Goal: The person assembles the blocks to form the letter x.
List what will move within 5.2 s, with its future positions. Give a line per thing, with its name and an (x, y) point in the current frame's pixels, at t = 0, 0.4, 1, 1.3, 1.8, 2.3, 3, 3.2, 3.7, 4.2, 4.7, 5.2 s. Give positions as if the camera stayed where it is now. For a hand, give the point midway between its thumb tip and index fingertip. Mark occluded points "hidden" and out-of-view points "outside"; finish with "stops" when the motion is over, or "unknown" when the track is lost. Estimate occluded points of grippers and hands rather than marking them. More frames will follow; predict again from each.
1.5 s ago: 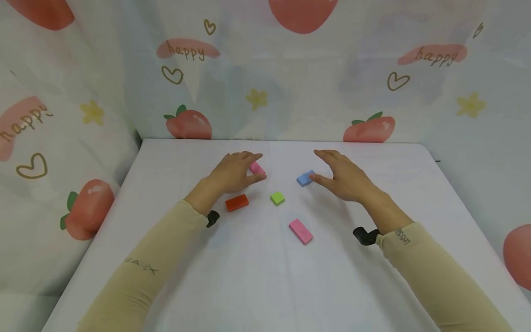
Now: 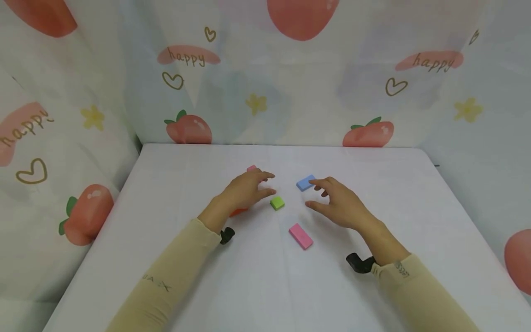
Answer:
left hand: (284, 185) (286, 189) (287, 195) (288, 196) (289, 199) stops
right hand: (318, 194) (313, 201) (310, 214) (310, 220) (306, 231) stops

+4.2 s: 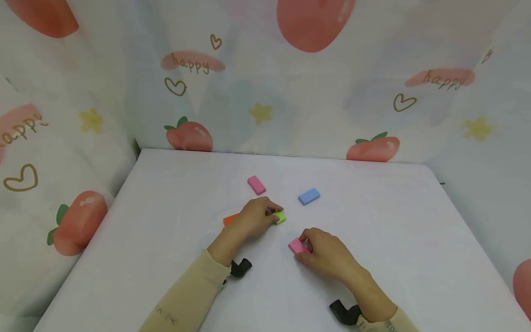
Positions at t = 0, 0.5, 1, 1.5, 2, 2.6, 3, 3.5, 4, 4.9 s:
pink rectangular block: (300, 249) (299, 247) (299, 247) (299, 246) (297, 244) (296, 244) (296, 242) (295, 240) (294, 239) (293, 237)
right hand: (308, 249) (307, 248) (307, 247) (306, 246) (305, 244) (304, 243) (304, 242) (303, 240) (302, 239) (300, 236)

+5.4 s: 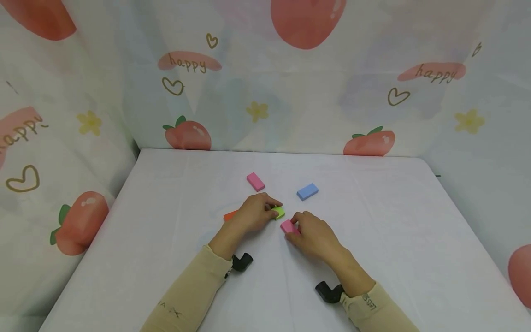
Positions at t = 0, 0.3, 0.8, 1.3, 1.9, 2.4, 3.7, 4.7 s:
right hand: (298, 230) (298, 229) (297, 227) (296, 226) (295, 224) (294, 223) (289, 219) (290, 218)

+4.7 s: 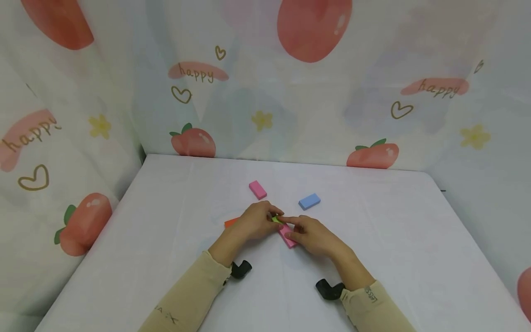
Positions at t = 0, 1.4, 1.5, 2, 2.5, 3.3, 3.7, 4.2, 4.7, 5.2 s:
orange rectangular block: (232, 222) (232, 222) (232, 222) (232, 222) (232, 222) (239, 223) (238, 223) (240, 224) (242, 225) (244, 226)
left hand: (292, 220) (279, 216) (276, 216) (265, 219) (258, 221) (253, 224) (251, 223) (252, 224) (255, 225) (257, 226)

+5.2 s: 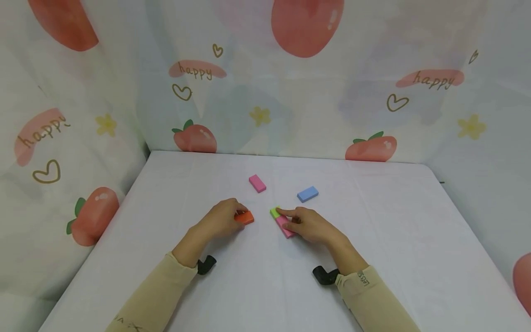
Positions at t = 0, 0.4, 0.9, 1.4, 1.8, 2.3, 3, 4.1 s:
orange rectangular block: (243, 219) (244, 219) (246, 218) (249, 220) (252, 220) (255, 220) (260, 220) (263, 218)
left hand: (255, 218) (256, 219) (258, 219) (261, 220) (264, 220) (267, 219) (272, 219) (275, 219)

